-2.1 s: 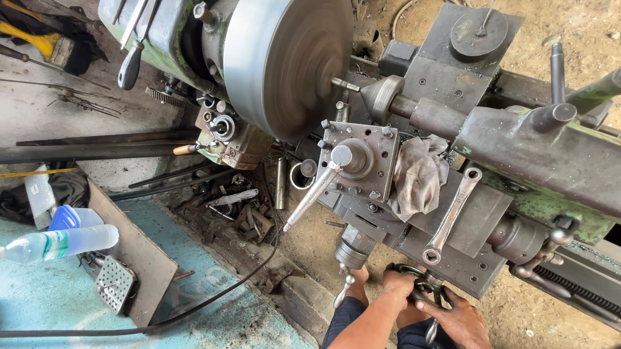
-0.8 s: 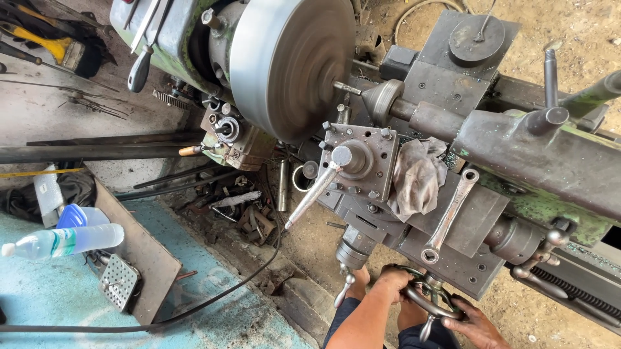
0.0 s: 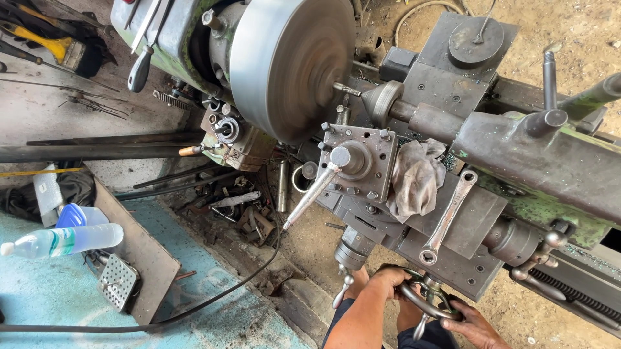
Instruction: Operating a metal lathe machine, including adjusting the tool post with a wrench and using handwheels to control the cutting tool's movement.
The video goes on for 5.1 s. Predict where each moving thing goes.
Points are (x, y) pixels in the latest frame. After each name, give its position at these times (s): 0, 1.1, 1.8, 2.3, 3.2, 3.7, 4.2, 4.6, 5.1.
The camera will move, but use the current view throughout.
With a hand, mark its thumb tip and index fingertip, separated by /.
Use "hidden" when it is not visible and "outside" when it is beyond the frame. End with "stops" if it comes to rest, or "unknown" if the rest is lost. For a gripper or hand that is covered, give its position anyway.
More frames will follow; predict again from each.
left hand: (408, 277)/(408, 281) (410, 272)/(412, 276) (435, 288)/(416, 288) (424, 286)/(414, 287) (419, 284)/(411, 285) (418, 283)/(412, 285) (417, 281)/(413, 286) stops
right hand: (441, 319)/(450, 300) (431, 313)/(453, 301) (427, 309)/(452, 302) (425, 308)/(451, 304) (432, 318)/(450, 293) (435, 319)/(446, 289) stops

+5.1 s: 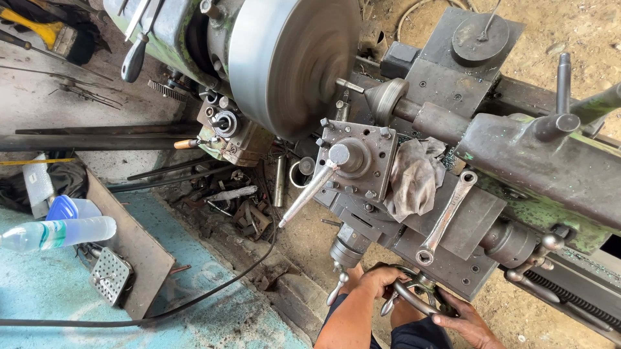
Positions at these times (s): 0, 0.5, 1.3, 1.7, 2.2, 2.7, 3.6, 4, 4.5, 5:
left hand: (408, 278)/(407, 283) (408, 275)/(409, 282) (407, 273)/(403, 280) (409, 272)/(404, 277) (406, 262)/(404, 269) (411, 277)/(401, 296) (400, 281)/(404, 287) (404, 277)/(405, 273) stops
right hand: (433, 315)/(438, 288) (431, 315)/(441, 288) (425, 308)/(441, 286) (422, 307)/(442, 288) (420, 305)/(443, 289) (419, 302)/(442, 288) (413, 295)/(443, 291) (424, 313)/(441, 288) (430, 319)/(440, 287) (431, 319)/(438, 287)

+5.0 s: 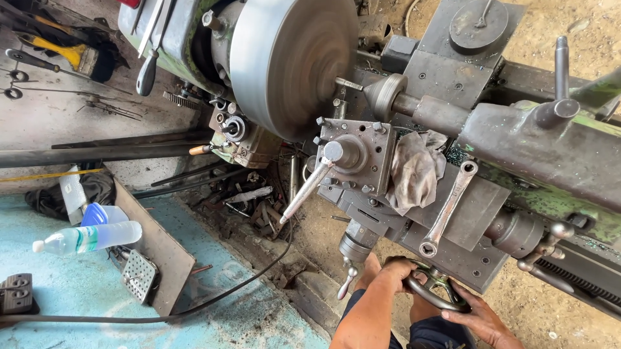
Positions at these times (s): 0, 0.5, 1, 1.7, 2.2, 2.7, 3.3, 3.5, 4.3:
large spoked carriage handwheel: (430, 285) (428, 285) (427, 285) (431, 287) (429, 284) (430, 285) (436, 287) (436, 287) (446, 299)
left hand: (415, 267)/(416, 269) (415, 268)/(416, 269) (415, 269)/(415, 268) (413, 259)/(416, 263) (402, 254)/(400, 263) (397, 256)/(396, 265) (331, 260)/(328, 255) (331, 249)/(330, 244) (341, 254)/(321, 223)
right hand: (443, 312)/(452, 279) (442, 312)/(453, 280) (439, 312)/(454, 282) (435, 308)/(455, 281) (433, 305)/(454, 280) (432, 304)/(461, 286) (398, 260)/(401, 262) (401, 266)/(396, 274) (397, 271)/(396, 277)

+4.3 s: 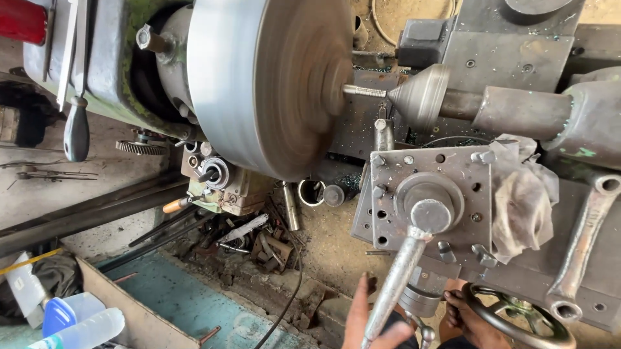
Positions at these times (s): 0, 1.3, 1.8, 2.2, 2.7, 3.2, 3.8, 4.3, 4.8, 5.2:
large spoked carriage handwheel: (514, 318) (516, 316) (511, 312) (508, 313) (506, 316) (513, 318) (509, 315) (504, 312) stops
small chrome ball crank handle: (423, 332) (407, 338) (400, 328) stops
left hand: (414, 323)/(362, 273) (425, 340)/(396, 274) (401, 325)/(405, 280) (464, 309)/(456, 305) (472, 300)/(477, 291) (495, 312)/(487, 302) (472, 299)/(481, 296) (468, 292)/(477, 291) (465, 289)/(475, 291) (466, 287)/(473, 288)
right hand: (444, 293)/(445, 301) outside/(538, 311) (529, 341)/(537, 309) (522, 342)/(537, 309) (519, 336)/(534, 307) (536, 348)/(536, 303) outside/(535, 304) outside/(531, 302) (547, 348)/(527, 302) (540, 344)/(527, 298)

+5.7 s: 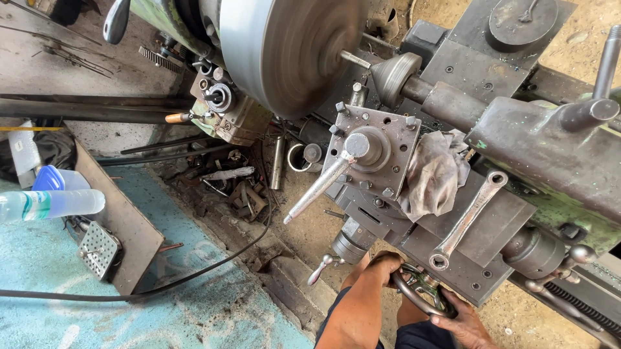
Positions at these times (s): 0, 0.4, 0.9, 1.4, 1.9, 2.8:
left hand: (402, 266)/(406, 268) (402, 261)/(404, 264) (402, 260)/(404, 263) (403, 260)/(405, 264) (399, 257)/(402, 261) (415, 279)/(402, 269)

